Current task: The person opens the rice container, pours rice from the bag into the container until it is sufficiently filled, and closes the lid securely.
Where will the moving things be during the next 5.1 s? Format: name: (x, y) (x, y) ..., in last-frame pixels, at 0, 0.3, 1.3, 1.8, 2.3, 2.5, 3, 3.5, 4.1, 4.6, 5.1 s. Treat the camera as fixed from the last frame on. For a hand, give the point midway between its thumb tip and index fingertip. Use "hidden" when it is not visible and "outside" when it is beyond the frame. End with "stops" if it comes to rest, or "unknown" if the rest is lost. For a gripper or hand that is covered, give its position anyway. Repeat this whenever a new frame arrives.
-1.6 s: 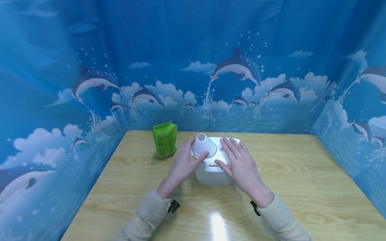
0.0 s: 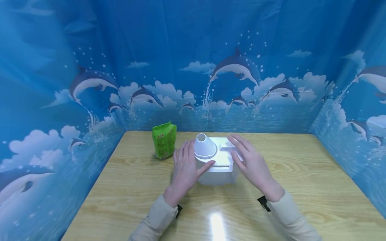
white container lid with spout: (216, 152) (216, 152) (217, 151) (217, 152) (217, 152) (217, 152) (216, 152) (217, 152) (216, 151) (221, 148) (237, 139)
right hand: (230, 145) (243, 139) (241, 149) (240, 148) (242, 144) (242, 141) (229, 146) (223, 148) (224, 147) (229, 144) (248, 139)

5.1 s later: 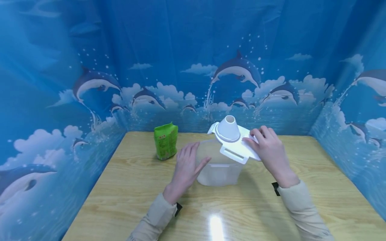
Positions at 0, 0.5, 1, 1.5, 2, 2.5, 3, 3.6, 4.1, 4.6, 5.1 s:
white container lid with spout: (238, 140) (256, 141) (268, 144) (263, 153) (262, 156) (262, 158) (261, 164) (260, 166) (275, 164) stops
right hand: (248, 140) (268, 142) (279, 146) (274, 154) (272, 157) (271, 159) (270, 165) (268, 167) (262, 150) (235, 150) (233, 152)

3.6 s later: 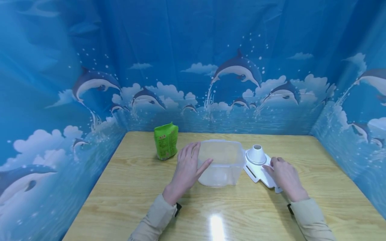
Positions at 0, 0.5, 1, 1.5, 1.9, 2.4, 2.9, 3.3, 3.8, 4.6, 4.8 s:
white container lid with spout: (261, 167) (276, 166) stops
green rice bag: (166, 141) (166, 141) (166, 141) (166, 141) (166, 141) (166, 141) (166, 141) (167, 141) (166, 141) (168, 150) (169, 154)
right hand: (269, 167) (263, 150) (235, 150) (233, 152) unknown

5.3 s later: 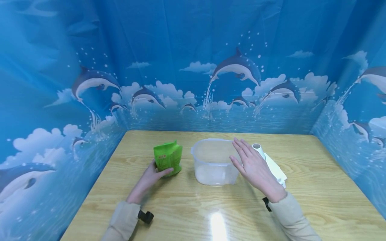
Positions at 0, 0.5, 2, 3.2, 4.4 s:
green rice bag: (168, 159) (167, 158) (170, 140) (195, 145) (198, 146)
left hand: (167, 163) (168, 166) (159, 141) (184, 143) (190, 139)

